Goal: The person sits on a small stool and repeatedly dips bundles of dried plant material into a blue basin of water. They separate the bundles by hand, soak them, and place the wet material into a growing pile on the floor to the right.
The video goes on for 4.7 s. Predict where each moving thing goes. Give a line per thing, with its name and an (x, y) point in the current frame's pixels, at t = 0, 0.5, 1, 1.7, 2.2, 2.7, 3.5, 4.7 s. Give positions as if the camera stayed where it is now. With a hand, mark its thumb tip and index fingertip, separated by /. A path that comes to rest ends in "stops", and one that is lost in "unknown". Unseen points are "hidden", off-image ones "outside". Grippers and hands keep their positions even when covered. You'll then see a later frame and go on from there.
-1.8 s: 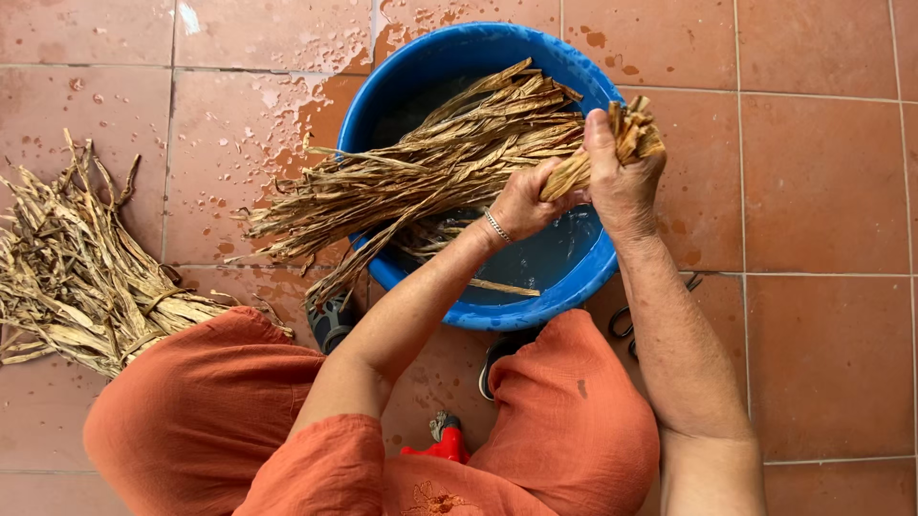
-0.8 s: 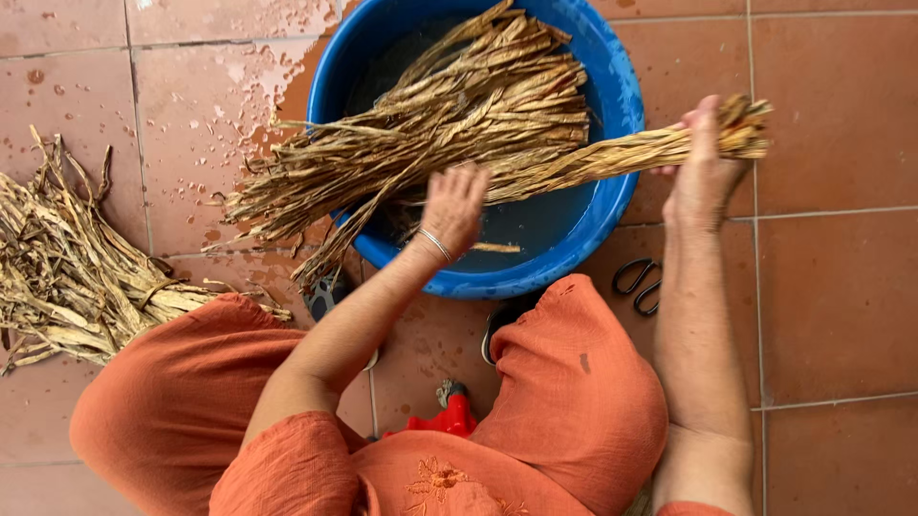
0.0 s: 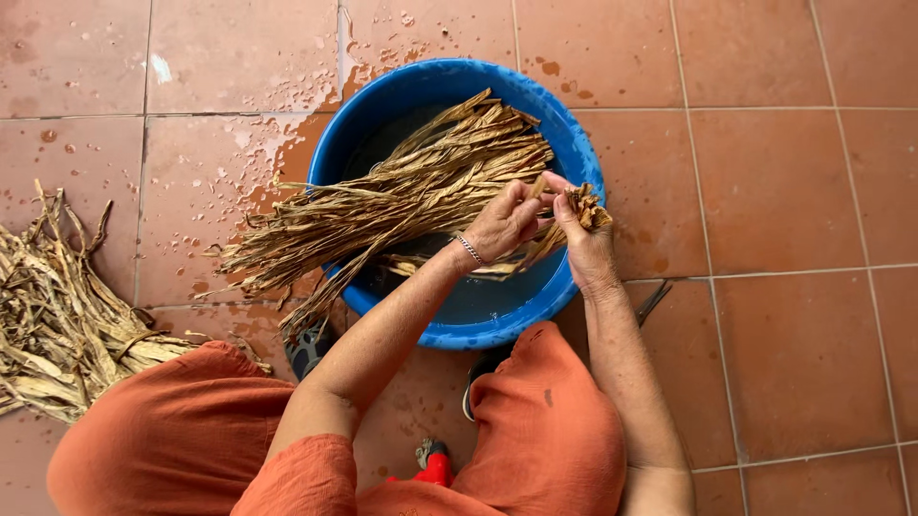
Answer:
small bundle of dried stalks: (524, 254) (526, 250) (555, 246) (549, 245) (522, 244) (560, 247) (516, 249) (624, 236)
left hand: (539, 198)/(546, 202) (548, 220)/(549, 223) (521, 264)/(515, 273) (432, 278)/(432, 266) (517, 297)/(502, 206) (513, 266)/(504, 259) (456, 272)/(453, 269) (491, 208)/(496, 199)
right hand: (560, 197)/(549, 184) (576, 191)/(564, 192) (676, 180)/(665, 184) (673, 199)/(671, 201) (575, 198)/(577, 191) (739, 168)/(705, 211) (643, 155)/(642, 206) (788, 267)/(786, 264)

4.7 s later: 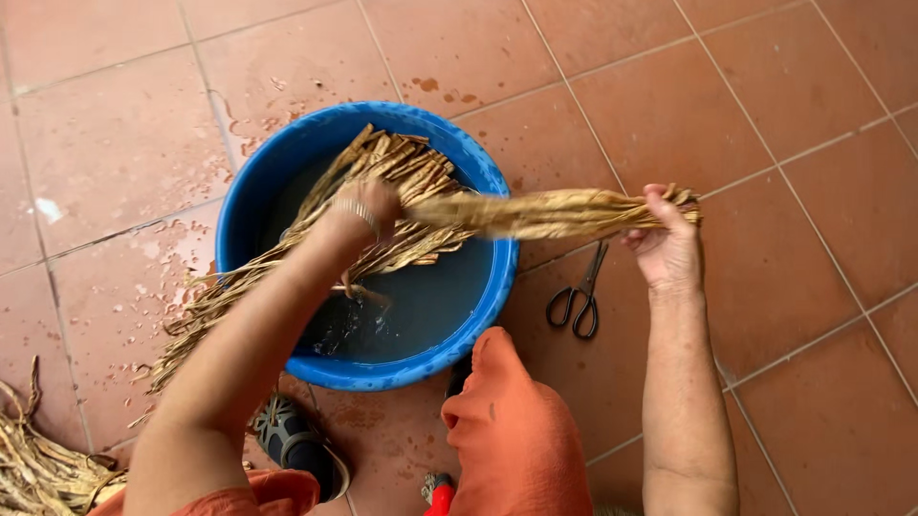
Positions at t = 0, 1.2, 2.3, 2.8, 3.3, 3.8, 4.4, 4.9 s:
small bundle of dried stalks: (509, 215) (541, 161) (523, 161) stops
thin bunch of dried stalks: hidden hidden (444, 260) (488, 234) (484, 275) (460, 289) (445, 325) (442, 313)
left hand: (387, 229)/(392, 219) (399, 289)/(398, 278) (445, 277)/(440, 264) (480, 247)/(481, 254) (445, 303)/(442, 308) (364, 332)/(365, 321) (413, 267)/(410, 266) (453, 258)/(449, 260)
right hand: (653, 195)/(652, 193) (550, 271)/(554, 268) (454, 234)/(442, 236) (506, 200)/(493, 204) (569, 195)/(561, 195) (491, 213)/(486, 217) (446, 254)/(446, 257) (464, 243)/(451, 246)

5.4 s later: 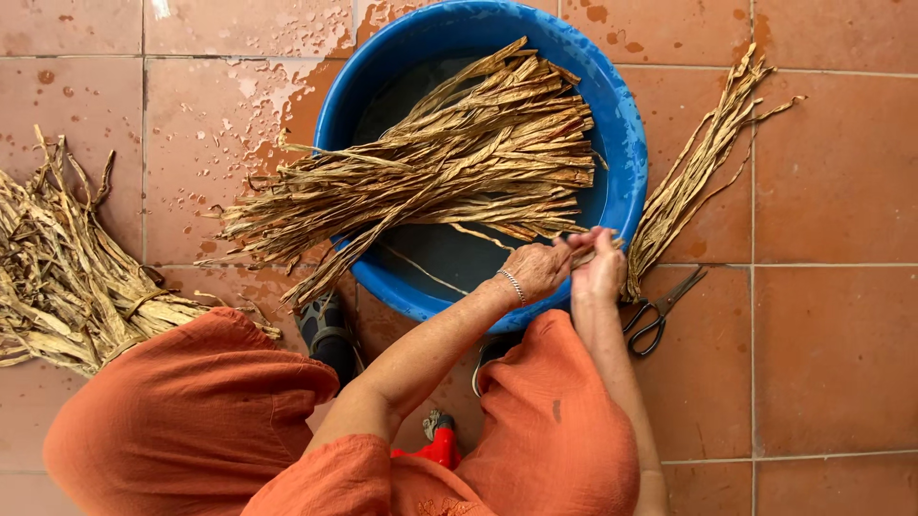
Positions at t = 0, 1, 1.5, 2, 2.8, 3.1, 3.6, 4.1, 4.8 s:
thin bunch of dried stalks: (574, 259) (502, 275) (508, 289) (529, 281) (505, 263) (569, 262) (581, 268) (495, 281) (540, 274)
left hand: (571, 259)/(559, 260) (469, 253)/(468, 234) (489, 232)/(486, 232) (477, 233)/(471, 230) (584, 241)/(577, 239) (562, 274)/(556, 271) (467, 285)/(462, 282) (485, 232)/(486, 224) (517, 264)/(513, 256)
right hand: (609, 230)/(593, 234) (523, 238)/(515, 240) (540, 231)/(536, 233) (584, 222)/(584, 225) (607, 220)/(588, 226) (655, 212)/(638, 216) (743, 236)/(723, 235) (495, 253)/(496, 254) (598, 216)/(590, 213)

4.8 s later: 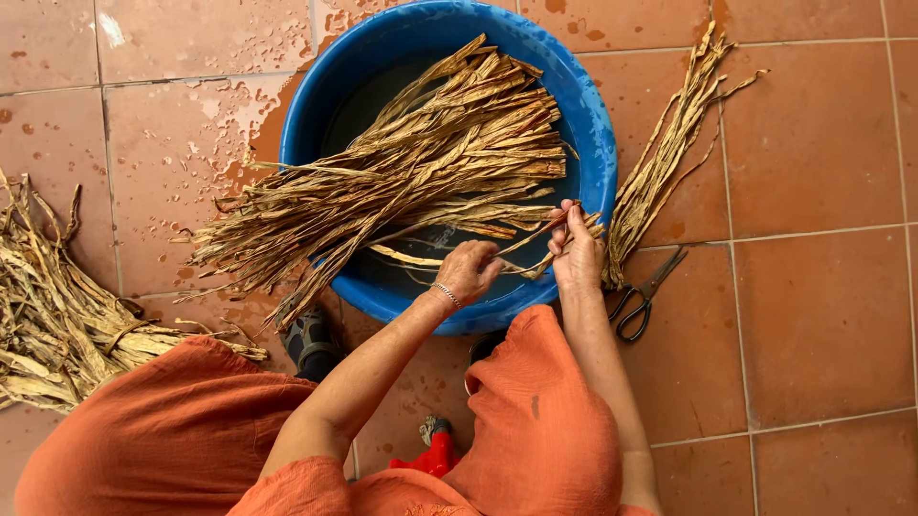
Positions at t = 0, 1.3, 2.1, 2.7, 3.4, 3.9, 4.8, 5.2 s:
thin bunch of dried stalks: (524, 269) (562, 252) (495, 277) (511, 275) (509, 285) (555, 259) (545, 295) (656, 241)
left hand: (500, 261)/(496, 254) (492, 285)/(485, 282) (473, 213)/(476, 203) (510, 221)/(506, 221) (541, 226)/(539, 230) (547, 270)/(542, 268) (425, 263)/(427, 258) (482, 240)/(485, 232)
right hand: (575, 207)/(568, 204) (705, 219)/(692, 217) (524, 225)/(511, 230) (545, 208)/(549, 207) (556, 219)/(547, 214) (619, 219)/(609, 219) (620, 235)/(607, 241) (856, 227)/(811, 241)

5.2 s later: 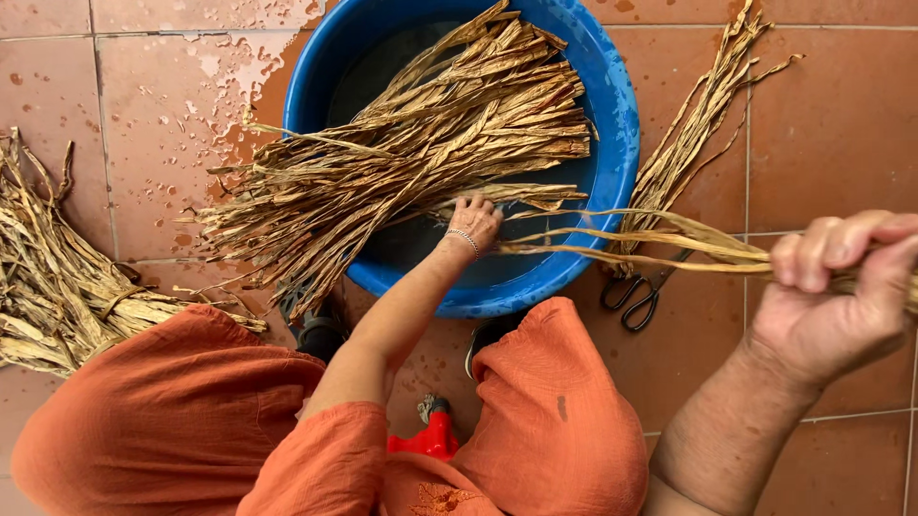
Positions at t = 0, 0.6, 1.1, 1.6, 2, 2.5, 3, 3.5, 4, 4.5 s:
thin bunch of dried stalks: (688, 247) (571, 280) (533, 256) (537, 266) (554, 251) (573, 260) (684, 249) (574, 257) (556, 274) (572, 268)
left hand: (492, 224)/(495, 215) (482, 190)/(479, 191) (473, 234)/(468, 233) (515, 234)/(517, 195) (547, 235)/(533, 244) (443, 275)/(440, 275) (467, 245)/(472, 235) (486, 205)/(481, 194) (558, 217)/(558, 221) (598, 238)/(598, 220)
right hand: outside/(866, 261) (603, 202)/(604, 201) (581, 176)/(571, 169) (569, 194)/(561, 188) (590, 193)/(575, 197) (708, 217)/(694, 218) (892, 235)/(852, 229) (626, 192)/(634, 193) (614, 197)/(598, 208) (627, 206)/(610, 215)

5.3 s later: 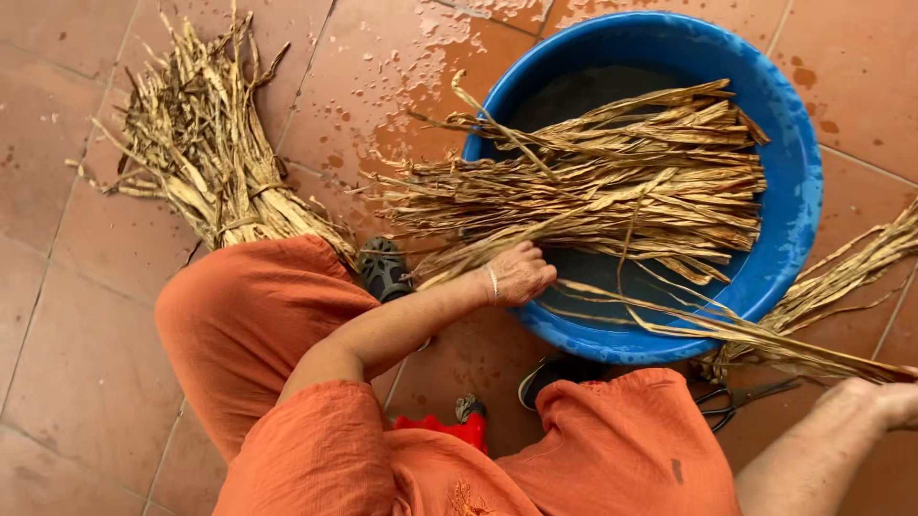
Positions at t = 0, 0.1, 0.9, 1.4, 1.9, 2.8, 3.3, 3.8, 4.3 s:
thin bunch of dried stalks: (746, 333) (742, 330) (703, 307) (621, 329) (651, 328) (670, 313) (745, 340) (900, 327) (717, 318)
large sheaf of damp stalks: (581, 193) (573, 186) (563, 133) stops
left hand: (539, 284)/(534, 281) (523, 263)/(521, 257) (581, 271)/(625, 255) (534, 273)/(537, 269) (619, 253)/(623, 249) (623, 310)/(616, 309) (505, 262)/(514, 258) (591, 259)/(598, 255) (608, 250)/(604, 248)

